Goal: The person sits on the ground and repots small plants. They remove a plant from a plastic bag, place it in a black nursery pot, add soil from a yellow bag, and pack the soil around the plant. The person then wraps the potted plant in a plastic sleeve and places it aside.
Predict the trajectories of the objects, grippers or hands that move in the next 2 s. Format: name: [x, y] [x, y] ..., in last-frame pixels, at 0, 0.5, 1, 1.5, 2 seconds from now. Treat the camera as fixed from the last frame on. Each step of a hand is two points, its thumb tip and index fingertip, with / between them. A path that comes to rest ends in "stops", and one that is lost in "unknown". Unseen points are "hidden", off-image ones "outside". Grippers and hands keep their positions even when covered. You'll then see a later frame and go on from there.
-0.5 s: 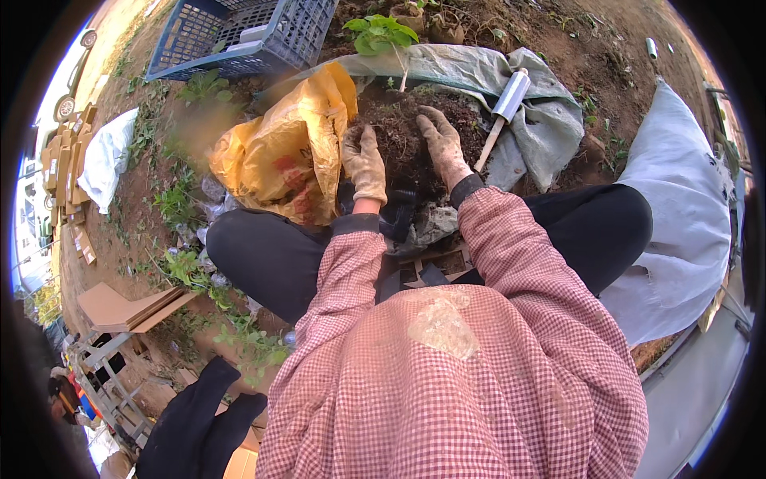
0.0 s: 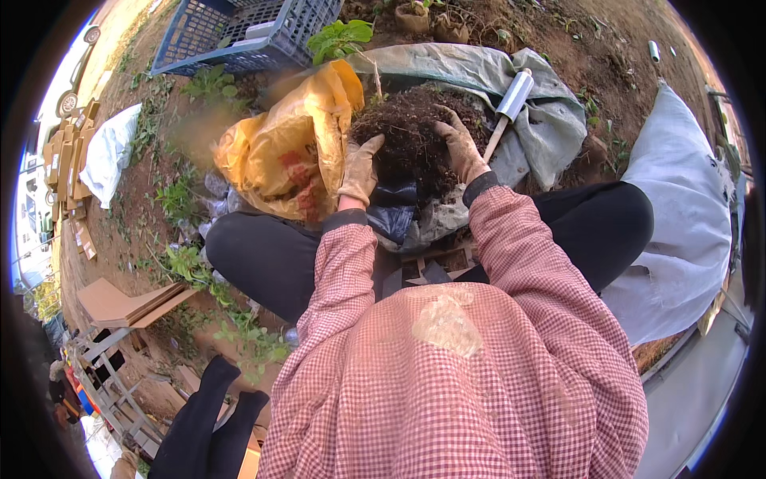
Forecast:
leafy seedling with soil root ball: [400, 129] [387, 125] [377, 126] stops
left hand: [378, 138]/[361, 128] [370, 159]/[366, 138] [382, 131]/[368, 129] [372, 135]/[359, 126] [371, 134]/[361, 127]
right hand: [424, 125]/[423, 112] [411, 138]/[412, 113] [396, 152]/[399, 115] [386, 159]/[387, 129] [400, 149]/[394, 131]

